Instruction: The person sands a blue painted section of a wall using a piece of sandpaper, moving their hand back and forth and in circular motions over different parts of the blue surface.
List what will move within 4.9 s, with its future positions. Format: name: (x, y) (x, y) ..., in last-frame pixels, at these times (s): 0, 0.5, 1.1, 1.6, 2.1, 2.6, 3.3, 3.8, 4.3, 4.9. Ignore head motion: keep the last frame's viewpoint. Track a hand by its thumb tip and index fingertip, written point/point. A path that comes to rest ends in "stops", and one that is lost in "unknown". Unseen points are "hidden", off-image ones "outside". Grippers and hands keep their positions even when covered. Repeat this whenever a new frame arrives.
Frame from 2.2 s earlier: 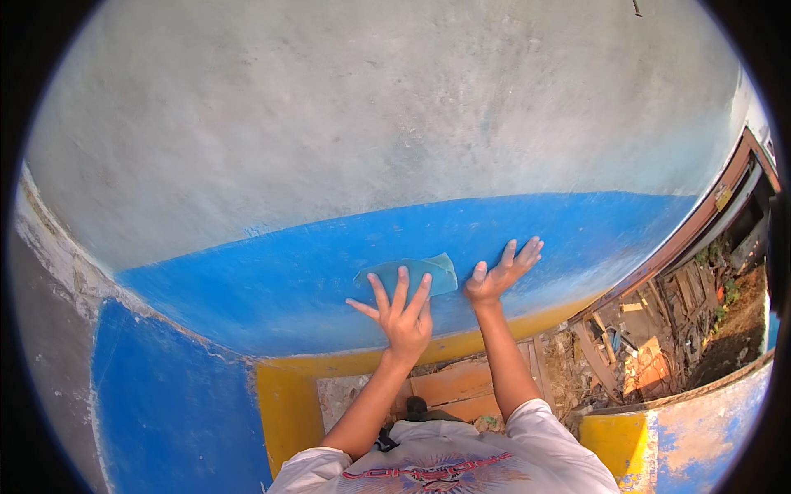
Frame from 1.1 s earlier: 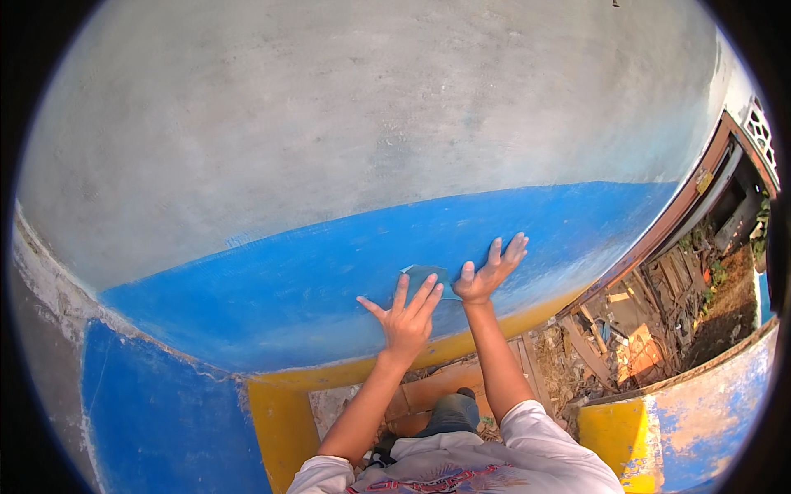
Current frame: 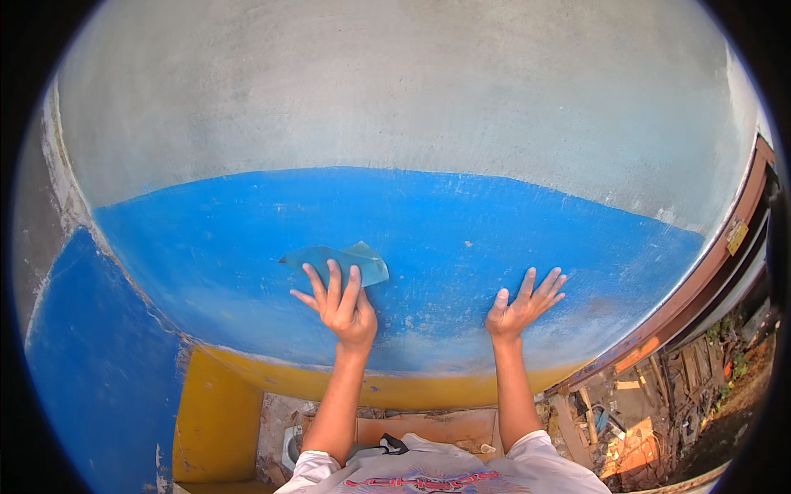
teal sandpaper sheet: (337, 264) (374, 228) (457, 271) (422, 303) (372, 255) (337, 214) (373, 259) (248, 218) (357, 210) (370, 257)
left hand: (359, 283)/(364, 264) (402, 251)/(406, 229) (457, 295)/(476, 280) (434, 310)/(444, 294) (399, 273)/(405, 251) (367, 244)/(364, 217) (391, 271)/(390, 248) (273, 242)/(257, 218) (373, 241)/(384, 213) (369, 277)/(390, 258)
right hand: (505, 289)/(535, 266) (531, 301)/(560, 281) (526, 307)/(553, 287) (530, 311)/(558, 291) (532, 312)/(557, 295) (541, 283)/(569, 260) (550, 282)/(579, 259) (547, 283)/(576, 261) (549, 288)/(576, 266) (556, 293)/(582, 272)

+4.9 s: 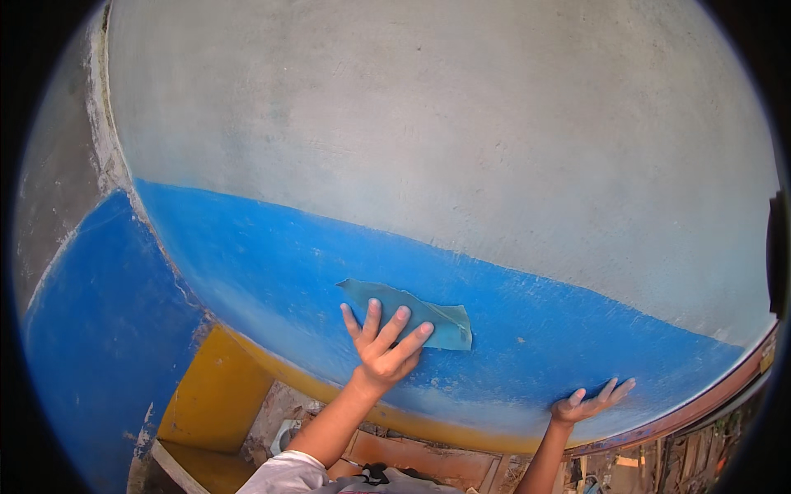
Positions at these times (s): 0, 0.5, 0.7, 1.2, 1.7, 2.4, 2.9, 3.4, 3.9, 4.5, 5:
teal sandpaper sheet: (409, 315) (434, 296) (417, 320) (392, 287) (432, 290) (377, 303) (443, 275) (505, 298) (479, 288) (479, 375) (519, 362)
left hand: (403, 332)/(429, 324) (423, 320)/(450, 308) (429, 343)/(454, 333) (415, 320)/(421, 298) (435, 319)/(441, 294) (403, 328)/(399, 305) (452, 310)/(468, 285) (499, 330)/(527, 314) (480, 319)/(508, 304) (475, 389)/(496, 378) (509, 378)/(535, 371)
right hand: (586, 390)/(619, 376) (612, 382)/(643, 368) (619, 388)/(649, 376) (614, 390)/(645, 378) (611, 389)/(642, 378) unknown

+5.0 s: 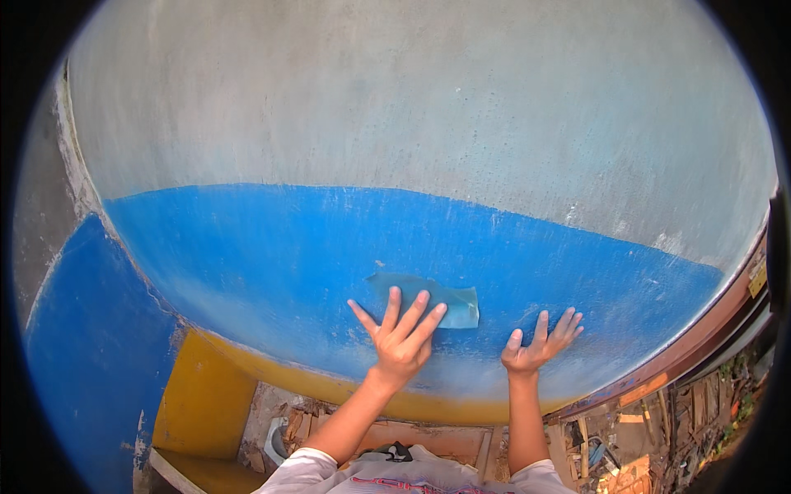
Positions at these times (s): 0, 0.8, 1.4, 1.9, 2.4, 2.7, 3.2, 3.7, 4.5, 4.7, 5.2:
teal sandpaper sheet: (425, 301) (389, 324) (316, 268) (335, 242) (339, 231) (341, 293) (331, 258) (322, 223) (319, 259) (428, 308) (383, 326)
left hand: (421, 320)/(443, 308) (391, 338)/(410, 326) (330, 291)/(332, 267) (339, 275)/(346, 248) (346, 270)/(354, 245) (356, 314)/(357, 294) (351, 285)/(345, 259) (344, 259)/(351, 234) (344, 288)/(348, 265) (417, 328)/(434, 312) (392, 343)/(395, 325)

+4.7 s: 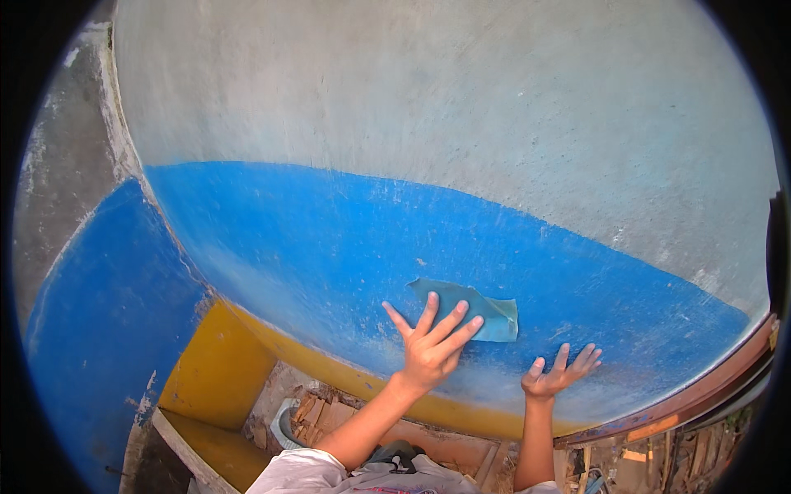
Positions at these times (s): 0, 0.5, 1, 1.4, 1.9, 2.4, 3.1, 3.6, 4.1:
teal sandpaper sheet: (465, 311) (416, 322) (370, 296) (444, 313) (422, 281) (463, 291) (538, 292) (609, 283) (644, 283)
left hand: (450, 330)/(470, 317) (422, 341)/(428, 323) (388, 311)/(381, 290) (454, 335)/(469, 317) (430, 307)/(442, 284) (464, 319)/(486, 303) (460, 310)/(448, 279) (391, 280)/(365, 245) (389, 282)/(370, 249)
right hand: (544, 361)/(567, 341) (545, 359)/(569, 341) (544, 363)/(569, 346) (543, 362)/(567, 344) (542, 360)/(567, 344) (543, 360)/(565, 343) (555, 325)/(551, 317) (581, 306)/(587, 323) (600, 306)/(609, 299)

